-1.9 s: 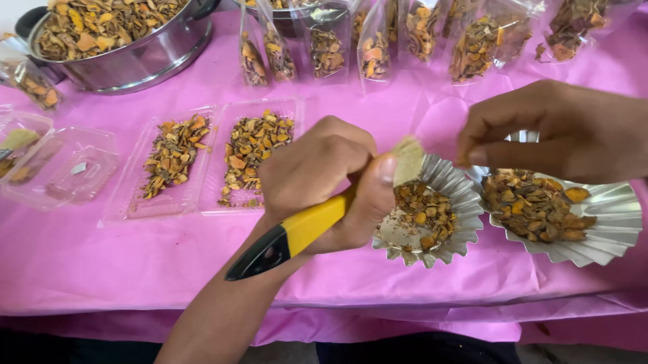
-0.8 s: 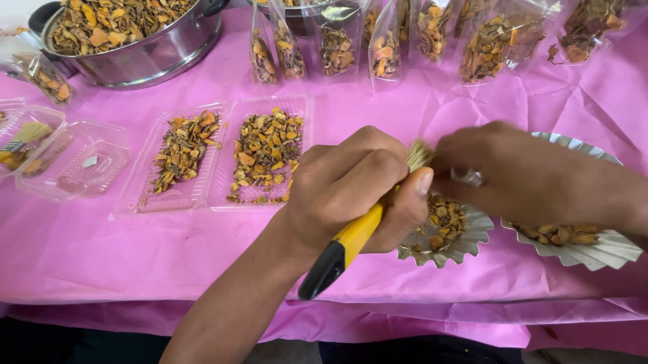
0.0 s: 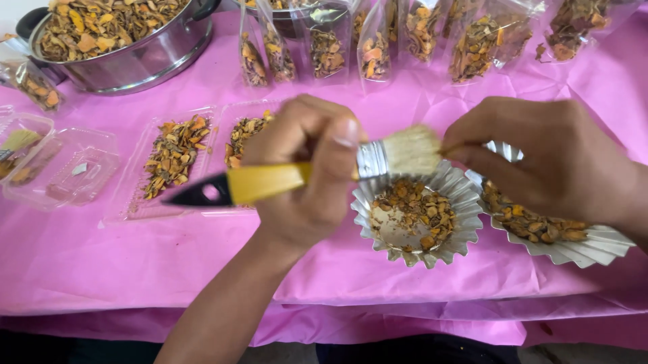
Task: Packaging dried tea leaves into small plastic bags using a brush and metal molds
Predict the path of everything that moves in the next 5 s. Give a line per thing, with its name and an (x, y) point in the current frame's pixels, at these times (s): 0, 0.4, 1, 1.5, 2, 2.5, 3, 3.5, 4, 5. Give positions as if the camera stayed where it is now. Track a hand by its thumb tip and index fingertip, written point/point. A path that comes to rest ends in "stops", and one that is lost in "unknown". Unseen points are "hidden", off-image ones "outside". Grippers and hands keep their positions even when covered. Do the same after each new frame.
yellow and black handled brush: (302, 175) (322, 145) (349, 173) (352, 176) (352, 179) (341, 183) (336, 160) (332, 162) (354, 176) (361, 206)
left hand: (347, 130)/(346, 153) (370, 120)/(358, 149) (395, 129)/(368, 157) (395, 133)/(370, 158) (394, 133)/(370, 162) (390, 136)/(367, 167) (392, 136)/(382, 146) (389, 124)/(371, 148) (403, 138)/(377, 162) (422, 181)/(403, 184)
right hand: (454, 161)/(444, 148) (464, 174)/(443, 172) (439, 190)/(414, 200) (445, 205)/(422, 216) (416, 222)/(434, 225) (447, 182)/(436, 184) (459, 175)/(451, 167) (498, 185)/(476, 169) (455, 196)/(462, 213) (457, 162)/(441, 172)

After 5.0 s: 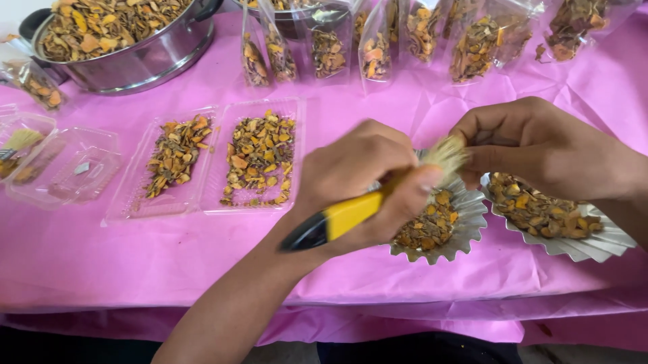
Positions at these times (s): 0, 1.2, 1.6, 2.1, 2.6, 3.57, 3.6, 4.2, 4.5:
yellow and black handled brush: (369, 204) (375, 200) (374, 200) (374, 196) (361, 200) (353, 182) (356, 183) (371, 190) (363, 196)
left hand: (431, 179)/(410, 182) (429, 159)/(401, 169) (426, 159)/(398, 169) (423, 158)/(396, 167) (416, 157)/(385, 174) (416, 149)/(398, 169) (422, 151)/(403, 171) (424, 152)/(400, 171) (415, 155)/(392, 171)
right hand: (463, 161)/(446, 171) (461, 179)/(466, 199) (464, 190)/(470, 205) (449, 195)/(470, 198) (463, 175)/(461, 172) (468, 168)/(471, 160) (467, 163)/(471, 160) (459, 191)/(465, 205) (436, 182)/(438, 187)

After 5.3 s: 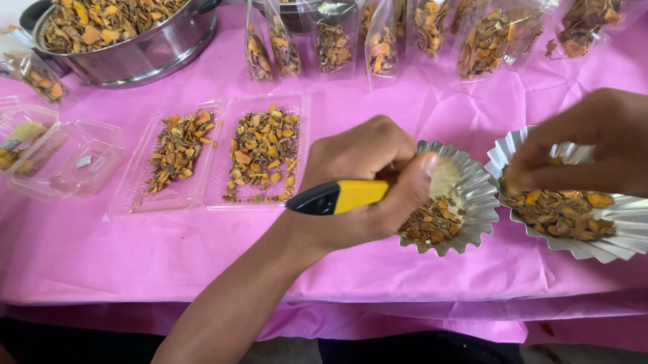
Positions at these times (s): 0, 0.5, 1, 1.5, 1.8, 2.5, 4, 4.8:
yellow and black handled brush: (367, 192) (356, 192) (360, 194) (388, 215) (378, 208) (382, 207) (367, 194) (370, 203)
left hand: (433, 158)/(407, 180) (409, 139)/(387, 160) (409, 142)/(386, 163) (434, 175)/(407, 194) (439, 177)/(406, 198) (438, 163)/(409, 180) (422, 146)/(391, 159) (436, 175)/(405, 165)
right hand: (523, 190)/(507, 182) (409, 204)/(414, 203) (426, 202)/(412, 204) (494, 161)/(474, 148) (497, 160)/(478, 150) (554, 167)/(543, 161) (418, 214)/(404, 202) (486, 144)/(469, 140)

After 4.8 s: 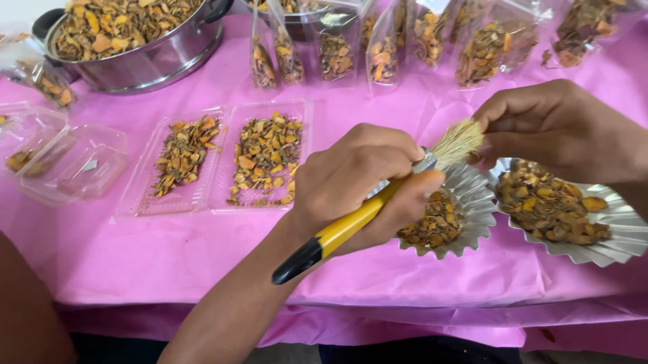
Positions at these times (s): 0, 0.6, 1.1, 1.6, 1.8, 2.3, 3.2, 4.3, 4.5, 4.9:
yellow and black handled brush: (375, 205) (379, 197) (378, 194) (377, 197) (378, 193) (386, 196) (370, 201) (377, 202) (386, 202) (383, 203)
left hand: (437, 179)/(407, 169) (432, 164)/(414, 172) (428, 151)/(406, 162) (428, 150)/(403, 163) (423, 150)/(404, 163) (435, 160)/(412, 168) (426, 161)/(404, 182) (431, 162)/(408, 179) (436, 163)/(409, 180) (431, 164)/(403, 183)
right hand: (486, 150)/(469, 146) (509, 157)/(500, 149) (466, 214)/(455, 195) (452, 210)/(441, 206) (441, 194)/(436, 192) (435, 195)/(464, 209) (481, 177)/(470, 173) (459, 200)/(444, 208) (484, 194)/(486, 208) (471, 198)/(488, 203)

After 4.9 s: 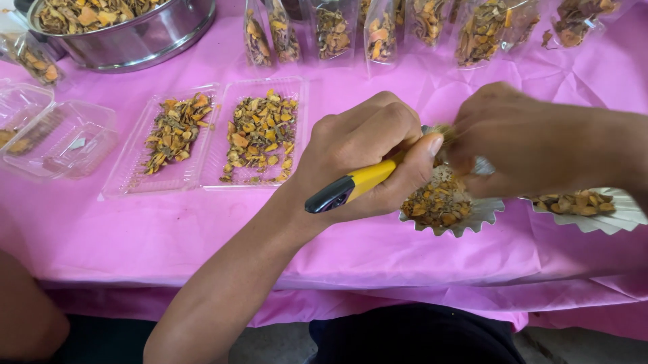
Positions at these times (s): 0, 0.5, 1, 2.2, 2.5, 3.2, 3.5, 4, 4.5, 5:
yellow and black handled brush: (378, 174) (385, 176) (386, 171) (384, 156) (383, 158) (380, 158) (377, 153) (380, 160) (376, 157) (371, 155)
handful of dried tea pieces: hidden hidden hidden (432, 202) (422, 208) (421, 201) (527, 152) hidden hidden hidden
left hand: (427, 133)/(398, 152) (423, 136)/(394, 162) (437, 134)/(404, 153) (414, 131)/(387, 147) (411, 133)/(386, 150) (411, 133)/(385, 147) (408, 128)/(383, 142) (409, 141)/(379, 156) (410, 135)/(371, 152) (401, 131)/(371, 147)
right hand: (467, 179)/(484, 185) (466, 141)/(451, 143) (525, 139)/(532, 141) (455, 205)/(416, 197) (429, 197)/(421, 213) (431, 201)/(433, 221) (508, 167)/(489, 159) (473, 186)/(471, 190) (462, 206)/(429, 209) (426, 218)/(410, 218)

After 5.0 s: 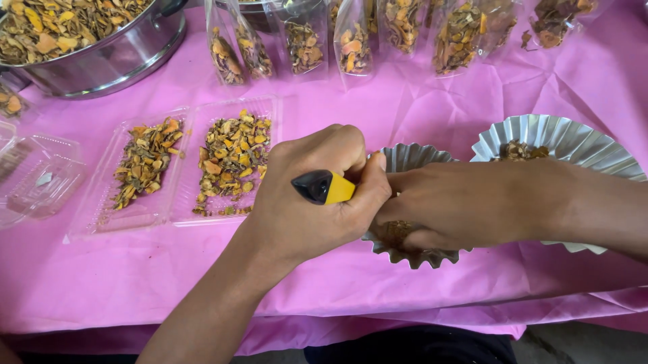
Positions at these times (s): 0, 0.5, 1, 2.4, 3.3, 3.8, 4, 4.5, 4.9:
yellow and black handled brush: (341, 189) (337, 186) (338, 180) (336, 169) (343, 173) stops
left hand: (372, 160)/(339, 181) (371, 154)/(331, 181) (370, 150)/(335, 175) (368, 146)/(332, 176) (371, 152)/(339, 171) stops
right hand: (410, 241)/(394, 241) (422, 201)/(441, 210) (557, 169)/(526, 154) (426, 203)/(374, 198) (434, 208)/(382, 210) (408, 203)/(391, 214) (433, 199)/(379, 205) (404, 208)/(394, 222) (419, 197)/(433, 206)

